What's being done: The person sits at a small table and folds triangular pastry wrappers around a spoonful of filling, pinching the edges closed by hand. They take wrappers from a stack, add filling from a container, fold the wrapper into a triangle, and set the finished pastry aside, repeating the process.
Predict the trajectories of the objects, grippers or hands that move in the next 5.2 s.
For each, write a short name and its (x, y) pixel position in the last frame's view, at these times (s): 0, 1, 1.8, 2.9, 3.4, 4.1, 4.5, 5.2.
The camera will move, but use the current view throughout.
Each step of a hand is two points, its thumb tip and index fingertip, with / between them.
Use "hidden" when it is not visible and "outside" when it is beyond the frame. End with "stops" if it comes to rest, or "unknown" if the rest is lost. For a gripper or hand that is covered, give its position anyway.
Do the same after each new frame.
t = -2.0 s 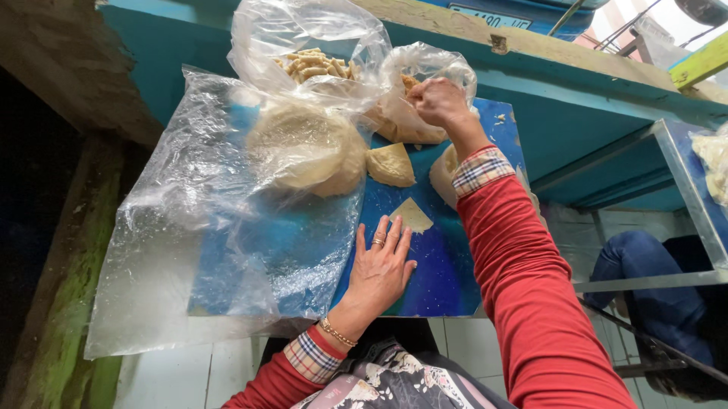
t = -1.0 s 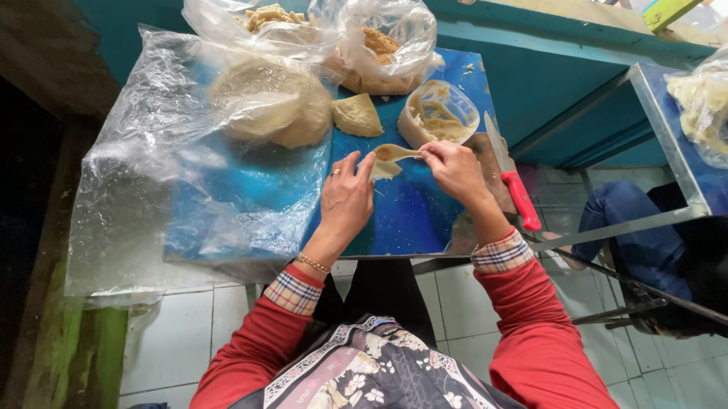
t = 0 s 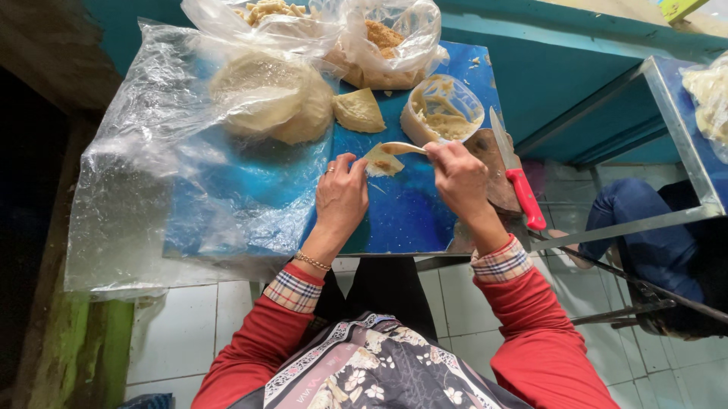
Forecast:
triangular pastry wrapper: (382, 162) (382, 162) (382, 159) (378, 192) (379, 188) (383, 187) (384, 188) (369, 82)
left hand: (364, 176)/(364, 165) (362, 174)/(360, 168) (373, 155)/(370, 150) (373, 190)/(369, 189) (375, 203)/(373, 200) (376, 194)/(373, 194) (375, 194)/(375, 188) (367, 192)/(374, 181)
right hand: (431, 155)/(427, 149) (406, 154)/(409, 151) (390, 160)/(390, 152) (379, 196)/(383, 192) (381, 195)/(383, 190) (383, 194)/(386, 189) (389, 194)/(391, 186) (393, 93)/(385, 86)

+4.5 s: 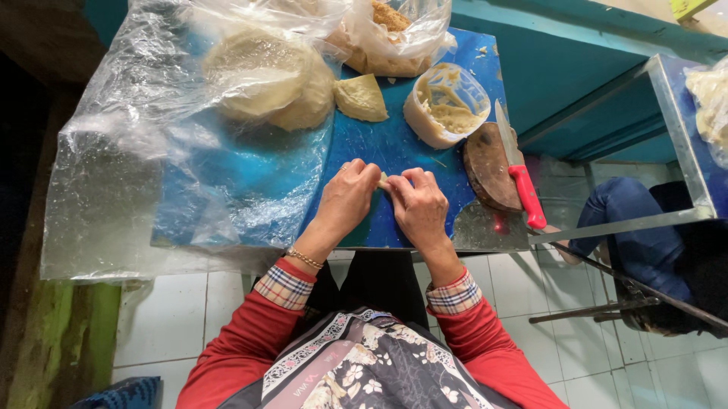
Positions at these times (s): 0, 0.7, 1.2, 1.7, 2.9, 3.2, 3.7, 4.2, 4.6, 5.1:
triangular pastry wrapper: (383, 180) (378, 69) hidden hidden hidden hidden hidden hidden hidden hidden
triangular pastry wrapper: hidden hidden hidden (366, 81) (377, 163) (379, 173) (382, 178) (379, 182) (376, 177) (368, 175)
left hand: (373, 185)/(374, 179) (366, 183)/(374, 172) (370, 191)/(378, 177) (363, 180)/(370, 171) (373, 175)/(371, 168) (372, 174)/(373, 171) (373, 176)/(374, 173) (369, 173)/(372, 172) (359, 168)/(358, 165) (358, 157)/(353, 143)
right hand: (388, 186)/(390, 177) (397, 81)/(389, 72) (364, 105)/(367, 87) (379, 80)/(380, 78) (382, 176)/(385, 169) (378, 185)/(381, 176) (388, 181)/(388, 177) (395, 178)/(392, 171) (407, 173)/(402, 166) (428, 168)/(426, 162)

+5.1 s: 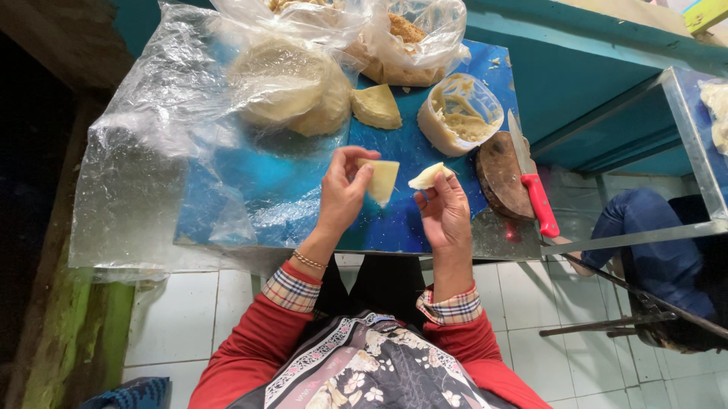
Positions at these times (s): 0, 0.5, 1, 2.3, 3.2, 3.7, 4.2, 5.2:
triangular pastry wrapper: (430, 176) (399, 198) (394, 206) (411, 163) (411, 181) stops
triangular pastry wrapper: hidden hidden hidden (360, 191) (379, 197) (381, 199) (412, 210) (414, 202)
left hand: (372, 162)/(367, 149) (391, 193)/(391, 192) (388, 202)/(389, 201) (345, 192)/(344, 191) (362, 194)/(359, 191) (364, 196)/(361, 194) (404, 217)/(396, 204) (400, 210)/(392, 214)
right hand: (440, 175)/(438, 169) (402, 199)/(404, 193) (401, 202)/(400, 198) (405, 186)/(403, 167) (414, 200)/(409, 189) (403, 201)/(404, 192) (425, 212)/(425, 201) (433, 195)/(431, 187)

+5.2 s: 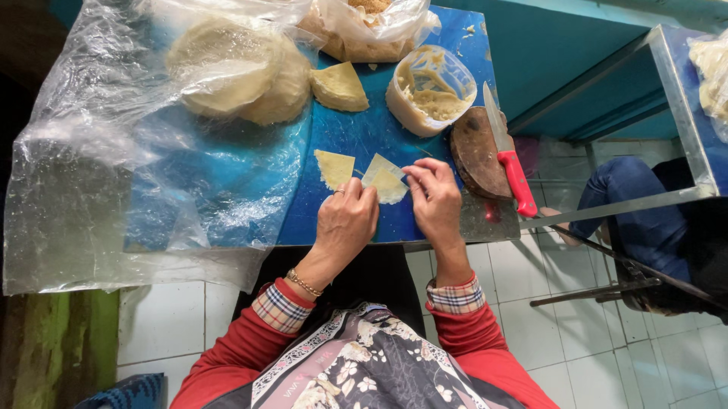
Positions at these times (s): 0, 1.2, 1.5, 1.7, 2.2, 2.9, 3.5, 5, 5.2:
triangular pastry wrapper: (334, 168) (350, 179) (350, 192) (340, 191) (320, 189) (363, 197) (393, 217) stops
triangular pastry wrapper: hidden hidden hidden (401, 182) (382, 193) (388, 195) stops
left hand: (374, 197)/(366, 203) (346, 189)/(344, 184) (356, 194)/(343, 179) (335, 191)/(325, 172) (320, 184)/(313, 169) (353, 194)/(347, 175) (380, 216)/(374, 198) (377, 176)/(365, 152) (377, 211)/(376, 194)
right hand: (409, 179)/(406, 171) (364, 189)/(360, 179) (381, 194)/(376, 187) (419, 184)/(418, 179) (386, 214)/(383, 202) (386, 215)/(388, 200) (408, 208)/(406, 204) (426, 186)/(426, 172) (437, 144)/(446, 105)

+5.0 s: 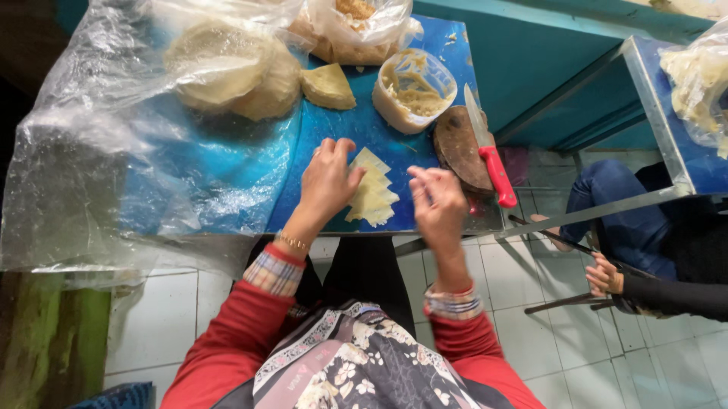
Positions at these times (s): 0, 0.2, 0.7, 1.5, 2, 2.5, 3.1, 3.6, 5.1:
left hand: (366, 173)/(354, 151) (366, 207)/(365, 190) (356, 207)/(363, 185) (364, 226)/(363, 212) (364, 224)/(364, 212) (369, 224)/(364, 211) (367, 227)/(367, 215) (368, 228)/(368, 215) (364, 220)/(375, 203)
right hand: (412, 180)/(412, 167) (423, 143)/(430, 105) (423, 125)/(430, 108) (402, 176)/(364, 169) (403, 151)/(366, 139) (437, 139)/(427, 102) (368, 37)/(367, 36) (373, 35)/(382, 32) (407, 192)/(403, 189)

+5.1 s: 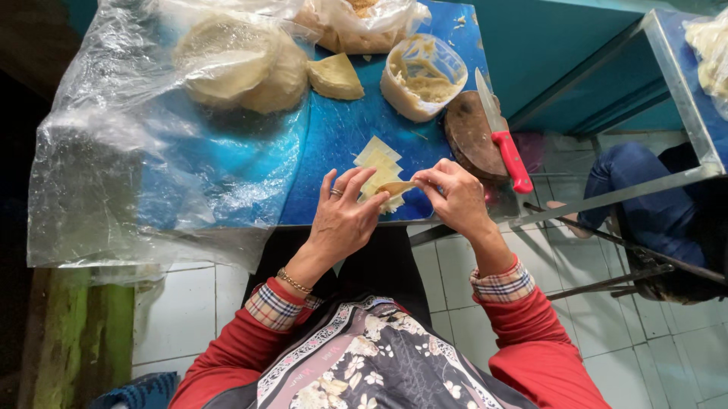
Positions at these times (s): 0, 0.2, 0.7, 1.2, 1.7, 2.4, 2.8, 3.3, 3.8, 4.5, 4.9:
small cream plastic spoon: (399, 186) (397, 187) (400, 188) (404, 21) hidden hidden hidden hidden hidden hidden hidden
left hand: (375, 211)/(387, 193) (373, 211)/(382, 193) (374, 214)/(378, 200) (364, 216)/(359, 208) (366, 214)/(360, 206) (366, 207)/(361, 205) (377, 211)/(376, 201) (372, 209)/(375, 206) (378, 206)/(376, 204) (383, 216)/(378, 217) (382, 208)/(376, 208)
right hand: (418, 181)/(415, 178) (416, 184)/(413, 180) (425, 183)/(421, 177) (430, 24)/(425, 30) (409, 100)/(409, 99) (399, 203)/(407, 200) (391, 215)/(396, 201) (392, 209)/(386, 199) (388, 205)/(391, 200) (390, 212)/(393, 209) (387, 214)/(392, 210)

